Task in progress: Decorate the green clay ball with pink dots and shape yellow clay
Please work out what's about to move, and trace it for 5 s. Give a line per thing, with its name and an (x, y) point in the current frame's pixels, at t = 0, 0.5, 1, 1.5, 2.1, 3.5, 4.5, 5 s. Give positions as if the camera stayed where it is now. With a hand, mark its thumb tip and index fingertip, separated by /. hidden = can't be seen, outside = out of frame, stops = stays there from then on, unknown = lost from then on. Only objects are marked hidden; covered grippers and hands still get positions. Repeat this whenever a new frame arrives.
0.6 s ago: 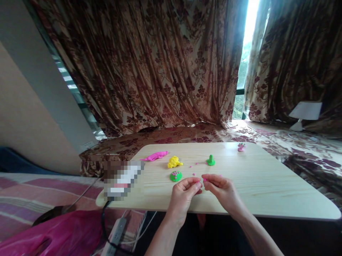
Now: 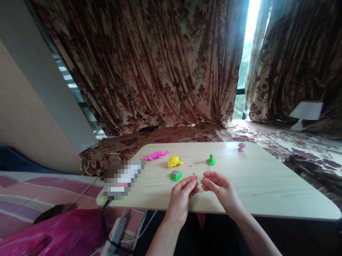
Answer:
small pink clay lump: hidden hidden (200, 182) (199, 185) (201, 189) (202, 186) (198, 187) (198, 188)
left hand: (196, 181)/(196, 177) (196, 181)/(196, 178) (197, 184)/(197, 181) (196, 183)/(199, 184) (200, 187)/(202, 191) (200, 184)/(200, 186) (197, 182)/(198, 183) (199, 186)/(197, 187)
right hand: (207, 179)/(203, 177) (206, 179)/(203, 178) (202, 183)/(201, 184) (203, 185)/(200, 187) (204, 188)/(201, 192) (206, 179)/(204, 176) (202, 185)/(198, 187) (206, 181)/(203, 184)

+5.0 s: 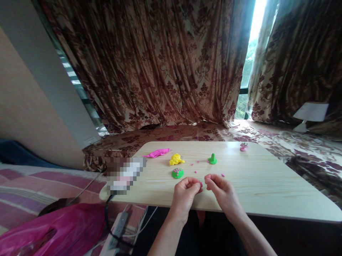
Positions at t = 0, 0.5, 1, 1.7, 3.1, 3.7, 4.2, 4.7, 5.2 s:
left hand: (202, 184)/(200, 184) (200, 182)/(200, 178) (195, 179)/(196, 179) (192, 177)/(195, 179) unknown
right hand: (208, 179)/(205, 182) (208, 179)/(204, 178) (208, 179)/(206, 179) (205, 179)/(203, 178) (198, 193)/(189, 181) (194, 192)/(188, 175) (193, 194)/(187, 175) (190, 194)/(187, 174) (190, 189)/(189, 170)

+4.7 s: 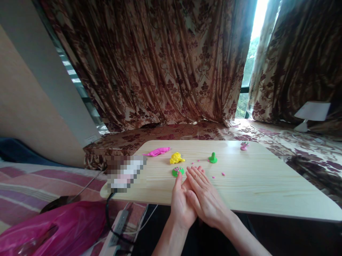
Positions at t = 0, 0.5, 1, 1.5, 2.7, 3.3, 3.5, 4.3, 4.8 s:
tiny pink clay dot: (223, 174) (223, 174) (223, 174) hidden (225, 172) (209, 175) (206, 176) hidden hidden
left hand: (183, 173)/(197, 167) (182, 173)/(195, 165) (181, 171)/(193, 164) (195, 156)/(205, 160) (216, 174)/(217, 177) (202, 178)/(200, 174) (199, 176)/(200, 175) (200, 179)/(201, 175) (193, 177)/(197, 172)
right hand: (191, 194)/(188, 173) (191, 189)/(190, 169) (190, 193)/(189, 171) (218, 153)/(207, 152) (224, 172)/(222, 174) (210, 180)/(208, 176) (207, 180)/(204, 179) (205, 186)/(196, 175) (198, 192)/(191, 177)

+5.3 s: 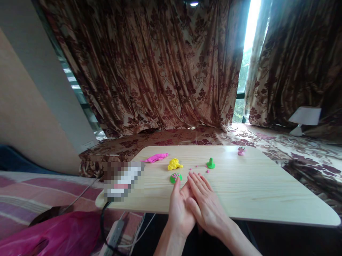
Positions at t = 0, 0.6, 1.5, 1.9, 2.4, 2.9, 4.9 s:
left hand: (181, 178)/(195, 171) (181, 178)/(192, 171) (182, 178)/(193, 171) (181, 178)/(192, 171) (193, 171)/(204, 172) (202, 167)/(207, 167) (179, 178)/(175, 169)
right hand: (189, 203)/(188, 179) (188, 202)/(186, 179) (189, 195)/(185, 177) (189, 195)/(186, 177) (215, 171)/(205, 166) (222, 168)/(211, 164) unknown

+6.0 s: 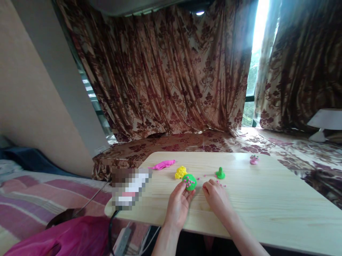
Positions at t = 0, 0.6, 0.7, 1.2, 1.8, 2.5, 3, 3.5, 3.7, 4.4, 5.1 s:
green clay ball with pink dots: (190, 182) (196, 188) (198, 188) (196, 190) (198, 191) (198, 190) (196, 189) (196, 190) (195, 190) (196, 191) (201, 194)
tiny pink clay dot: (225, 186) (225, 186) (225, 186) (225, 186) (225, 186) (225, 186) (225, 186) (225, 186) (225, 185) (225, 185) (204, 189)
left hand: (187, 185)/(186, 182) (194, 188)/(195, 185) (195, 189)/(196, 185) (195, 189)/(196, 186) (195, 190)/(196, 186) (193, 189)/(195, 186) (191, 189)/(192, 186) (191, 189)/(192, 186) (190, 190)/(191, 186) (190, 189)/(191, 187) (196, 191)/(198, 188)
right hand: (205, 187)/(204, 190) (209, 183)/(206, 181) (208, 185)/(205, 182) (206, 187)/(203, 187) (206, 188)/(202, 186) (207, 190)/(200, 186) (208, 190)/(199, 183) (207, 191)/(198, 185) (221, 183)/(214, 176) (226, 185)/(224, 185) (207, 191)/(205, 192)

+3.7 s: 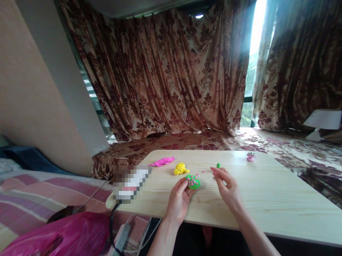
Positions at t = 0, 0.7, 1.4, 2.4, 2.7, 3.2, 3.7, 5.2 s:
tiny pink clay dot: hidden (219, 180) (219, 180) (219, 180) (219, 180) (218, 179) (203, 182) (200, 180)
tiny pink clay dot: (222, 180) (222, 179) (201, 181) hidden hidden hidden hidden hidden
left hand: (188, 181)/(189, 179) (188, 181)/(189, 179) (193, 183)/(195, 180) (191, 182)/(193, 179) (190, 182)/(190, 180) (189, 181)/(188, 178) (191, 180)/(190, 178) (192, 180)/(192, 177)
right hand: (217, 176)/(211, 169) (223, 178)/(220, 179) (204, 182)/(202, 184) (210, 182)/(202, 175) (237, 176)/(234, 170) (220, 180)/(219, 180) (208, 183)/(205, 184) (208, 185)/(201, 179)

